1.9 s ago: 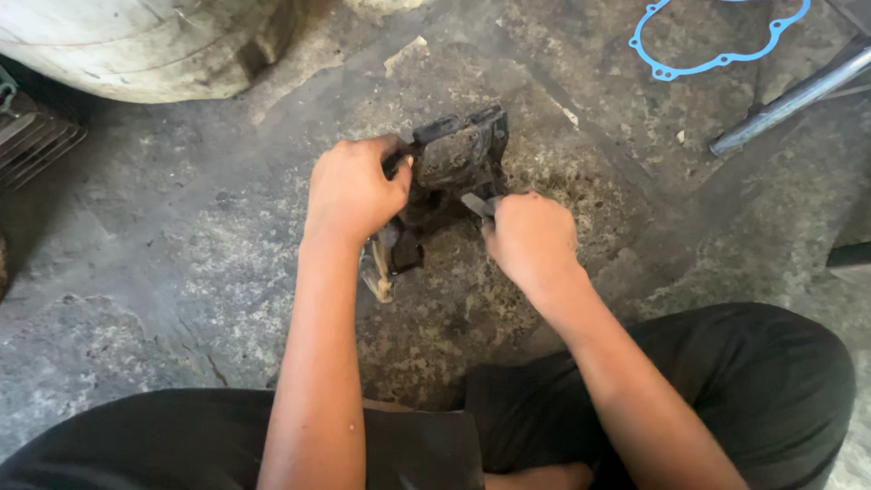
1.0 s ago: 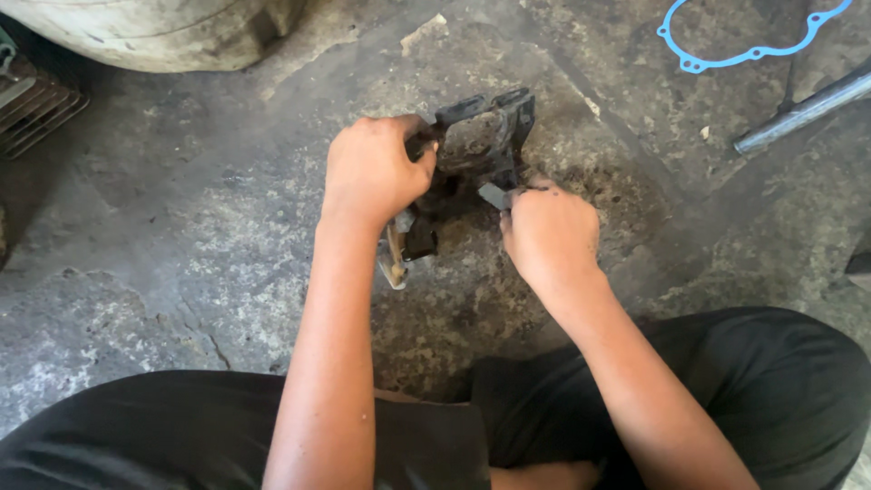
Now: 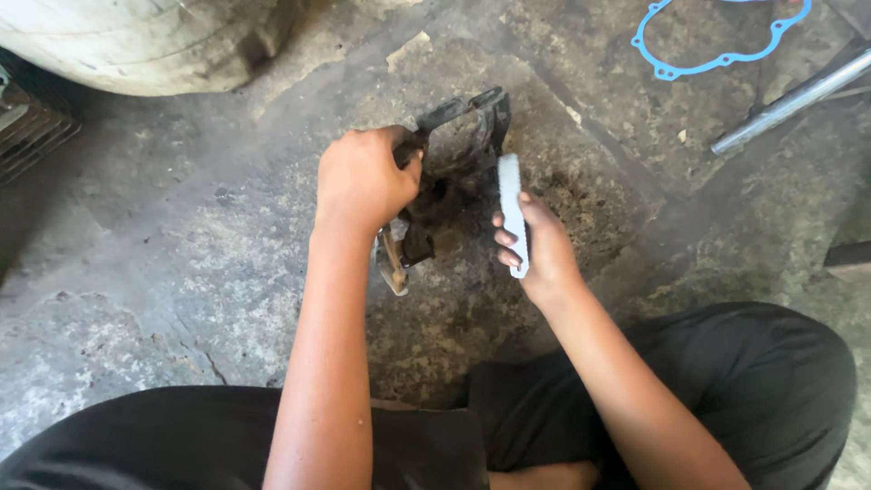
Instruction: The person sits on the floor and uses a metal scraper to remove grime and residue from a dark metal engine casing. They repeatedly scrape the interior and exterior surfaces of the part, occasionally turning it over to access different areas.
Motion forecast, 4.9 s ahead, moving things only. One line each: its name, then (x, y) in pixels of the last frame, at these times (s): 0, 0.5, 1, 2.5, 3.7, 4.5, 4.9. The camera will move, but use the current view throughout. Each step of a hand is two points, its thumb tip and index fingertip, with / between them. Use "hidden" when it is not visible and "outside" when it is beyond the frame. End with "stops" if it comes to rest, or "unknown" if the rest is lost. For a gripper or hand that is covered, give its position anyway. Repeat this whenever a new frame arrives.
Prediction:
dark grimy engine casing: (440, 180) (440, 183) (442, 190) (443, 216) (442, 209) stops
flat metal scraper blade: (513, 215) (490, 204) (500, 211) (524, 227) (434, 229) (430, 222) (418, 207)
left hand: (417, 157)/(406, 145) (418, 168)/(407, 152) (421, 164)/(410, 150) (430, 152)/(413, 156) (423, 126)/(411, 153) (420, 122)/(403, 143) (418, 118)/(404, 137)
right hand: (496, 212)/(497, 196) (495, 226)/(491, 203) (504, 230)/(504, 211) (530, 243)/(534, 226) (445, 253)/(439, 220) (432, 241)/(426, 208) (421, 229)/(421, 203)

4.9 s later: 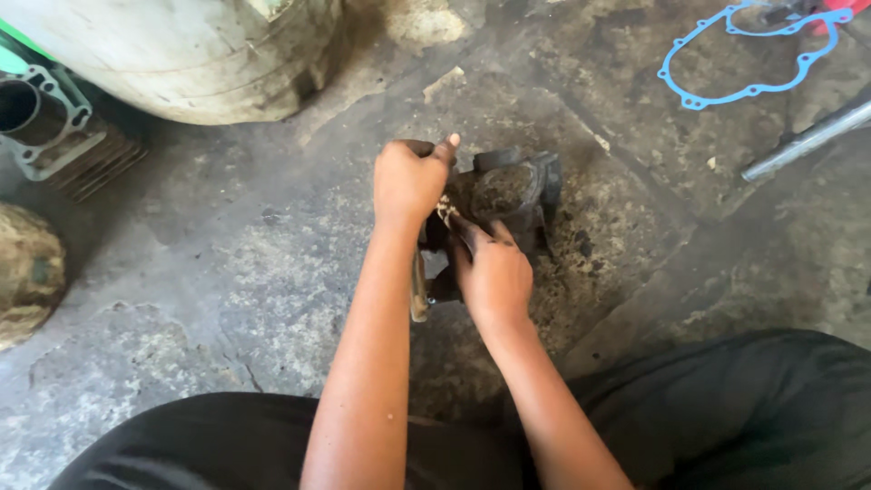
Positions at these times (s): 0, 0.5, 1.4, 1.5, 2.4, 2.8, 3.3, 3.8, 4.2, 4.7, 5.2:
flat metal scraper blade: (453, 222) (451, 258) (439, 254) (449, 243) (441, 254) (445, 251) (444, 253) (449, 259) (451, 258) (445, 234) (447, 227)
left hand: (455, 138)/(440, 156) (448, 137)/(436, 159) (438, 133)/(435, 154) (438, 133)/(434, 154) (408, 115)/(437, 156) (411, 114)/(438, 156) (412, 114)/(437, 158) (410, 114)/(435, 157) (407, 113)/(433, 157) (402, 125)/(430, 156) (397, 127)/(430, 158)
right hand: (455, 243)/(456, 218) (451, 239)/(433, 230) (442, 244)/(427, 233) (457, 234)/(448, 220) (445, 240)/(431, 223) (452, 239)/(441, 223) (448, 243)/(436, 223) (453, 247)/(438, 229) (456, 244)/(444, 228) (444, 238)/(432, 228) (440, 230)/(439, 216)

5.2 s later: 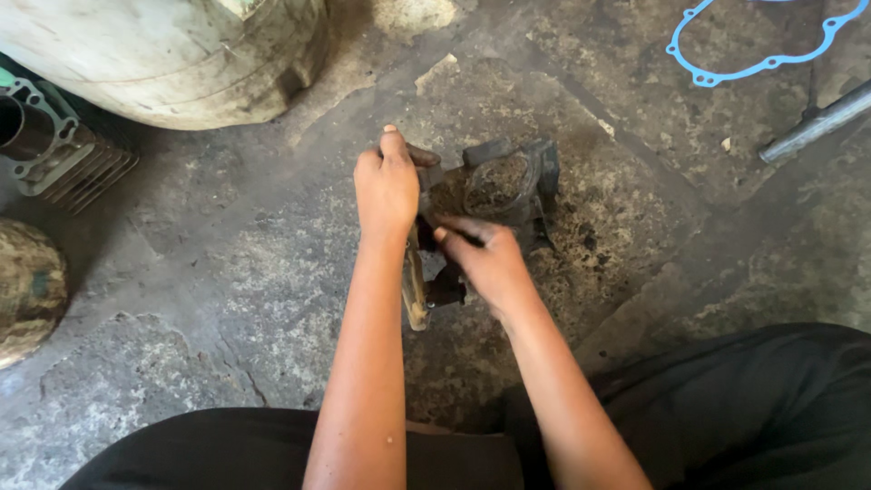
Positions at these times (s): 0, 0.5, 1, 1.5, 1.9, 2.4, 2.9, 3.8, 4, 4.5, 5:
flat metal scraper blade: (446, 229) (437, 222) (440, 221) (454, 228) (460, 229) (465, 230) (462, 226) (478, 239) (484, 248) (467, 244) (465, 238)
left hand: (389, 128)/(426, 158) (387, 119)/(428, 161) (390, 116)/(427, 156) (391, 115)/(427, 157) (388, 111)/(428, 155) (390, 111)/(428, 156) (395, 109)/(430, 154) (393, 103)/(429, 151) (394, 102)/(430, 151) (398, 97)/(431, 146) (457, 131)/(443, 142)
right hand: (438, 232)/(438, 218) (436, 231)/(443, 203) (440, 234)/(445, 204) (450, 228)/(446, 213) (455, 232)/(450, 221) (462, 232)/(454, 220) (459, 229)/(458, 211) (475, 248)/(473, 232) (482, 258)/(484, 243) (470, 263)/(464, 236) (471, 256)/(460, 229)

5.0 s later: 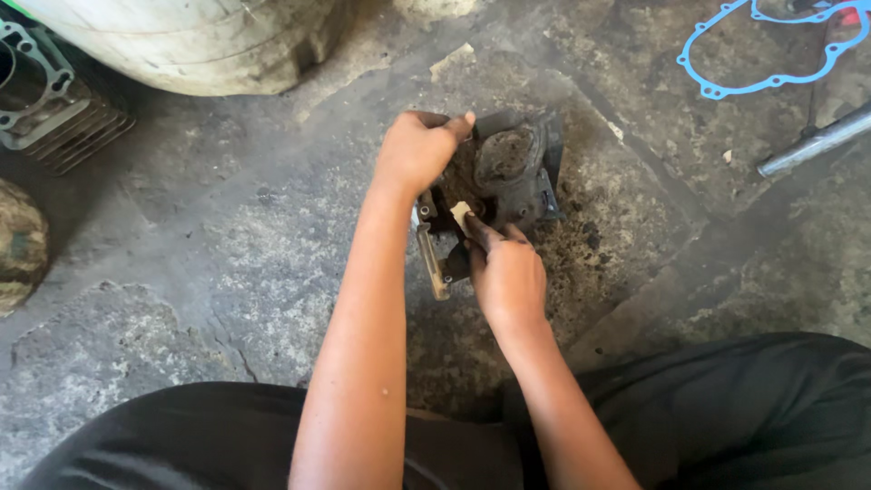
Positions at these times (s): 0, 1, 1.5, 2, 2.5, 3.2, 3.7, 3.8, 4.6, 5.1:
flat metal scraper blade: (470, 226) (460, 225) (455, 216) (452, 218) (458, 230) (466, 220) (497, 222) (475, 221) (472, 227) (480, 216)
left hand: (470, 118)/(453, 130) (459, 114)/(451, 121) (454, 116)/(455, 124) (449, 109)/(454, 124) (447, 88)/(444, 111) (462, 91)/(444, 118) (457, 84)/(438, 110) (455, 87)/(437, 112) (465, 99)/(443, 112) (462, 96)/(441, 112)
right hand: (474, 244)/(465, 217) (463, 239)/(463, 220) (457, 230)/(457, 216) (456, 231)/(459, 217) (465, 241)/(459, 229) (467, 229)/(481, 204) (488, 239)/(493, 217) (474, 237)/(476, 216) (477, 244)/(479, 222) (481, 232)/(486, 212)

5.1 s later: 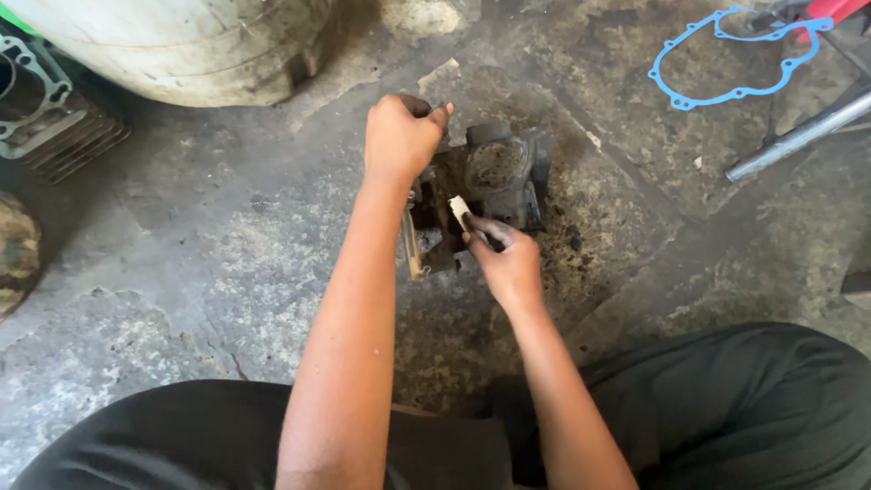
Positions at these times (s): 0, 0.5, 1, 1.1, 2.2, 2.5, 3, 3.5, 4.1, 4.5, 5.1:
dark grimy engine casing: (471, 195) (471, 195) (471, 193) (471, 193) (472, 191) (470, 194) (470, 195) (471, 194) (473, 193) (473, 192) (468, 215)
flat metal scraper blade: (467, 220) (456, 234) (453, 230) (457, 225) (458, 223) (450, 236) (455, 223) (440, 224) (459, 205) (458, 203) (534, 188)
left hand: (448, 107)/(429, 122) (449, 106)/(429, 122) (450, 107)/(430, 123) (450, 108)/(428, 125) (451, 111)/(436, 115) (450, 110)/(436, 111) (452, 112)/(437, 114) (450, 113)/(437, 113) (448, 112)/(435, 114) (447, 113)/(434, 115) (467, 130)/(447, 129)
right hand: (468, 235)/(473, 216) (468, 251)/(464, 228) (460, 245)/(463, 224) (459, 237)/(466, 215) (459, 228)/(466, 211) (455, 246)/(457, 228) (460, 233)/(462, 212) (443, 236)/(445, 213) (460, 211)/(465, 192) (457, 215)/(465, 205) (521, 200)/(535, 196)

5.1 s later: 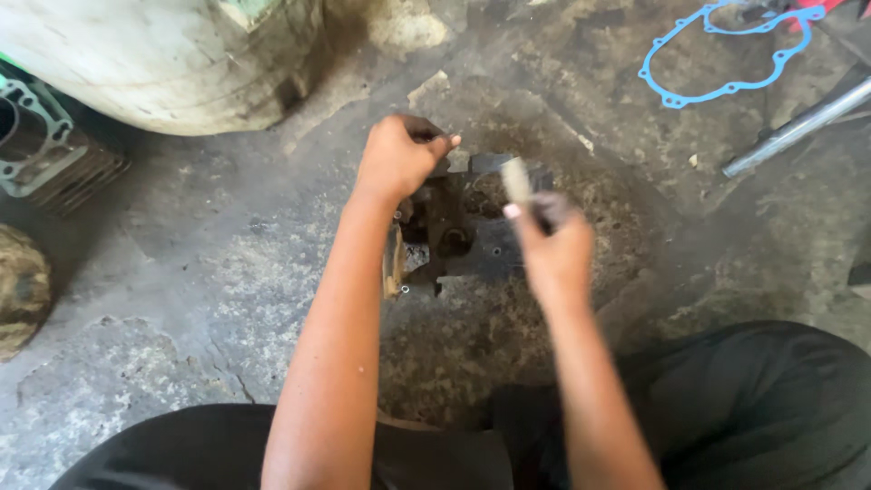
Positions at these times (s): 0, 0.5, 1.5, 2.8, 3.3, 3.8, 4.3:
dark grimy engine casing: (460, 225) (455, 255) (521, 221) (519, 227) (536, 226) (500, 251) (477, 243)
flat metal scraper blade: (523, 195) (619, 217) (636, 226) (641, 222) (614, 202) (638, 237) (597, 251)
left hand: (453, 142)/(435, 142) (378, 164)/(339, 185) (436, 231)/(402, 192) (295, 190)/(306, 166) (302, 193)/(314, 171) (425, 221)/(426, 222) (379, 209)/(417, 239)
right hand: (511, 208)/(525, 203) (606, 195)/(603, 189) (597, 222)/(602, 218) (607, 221)/(625, 213) (610, 225)/(621, 217) (646, 183)/(603, 223) (559, 225)/(563, 239)

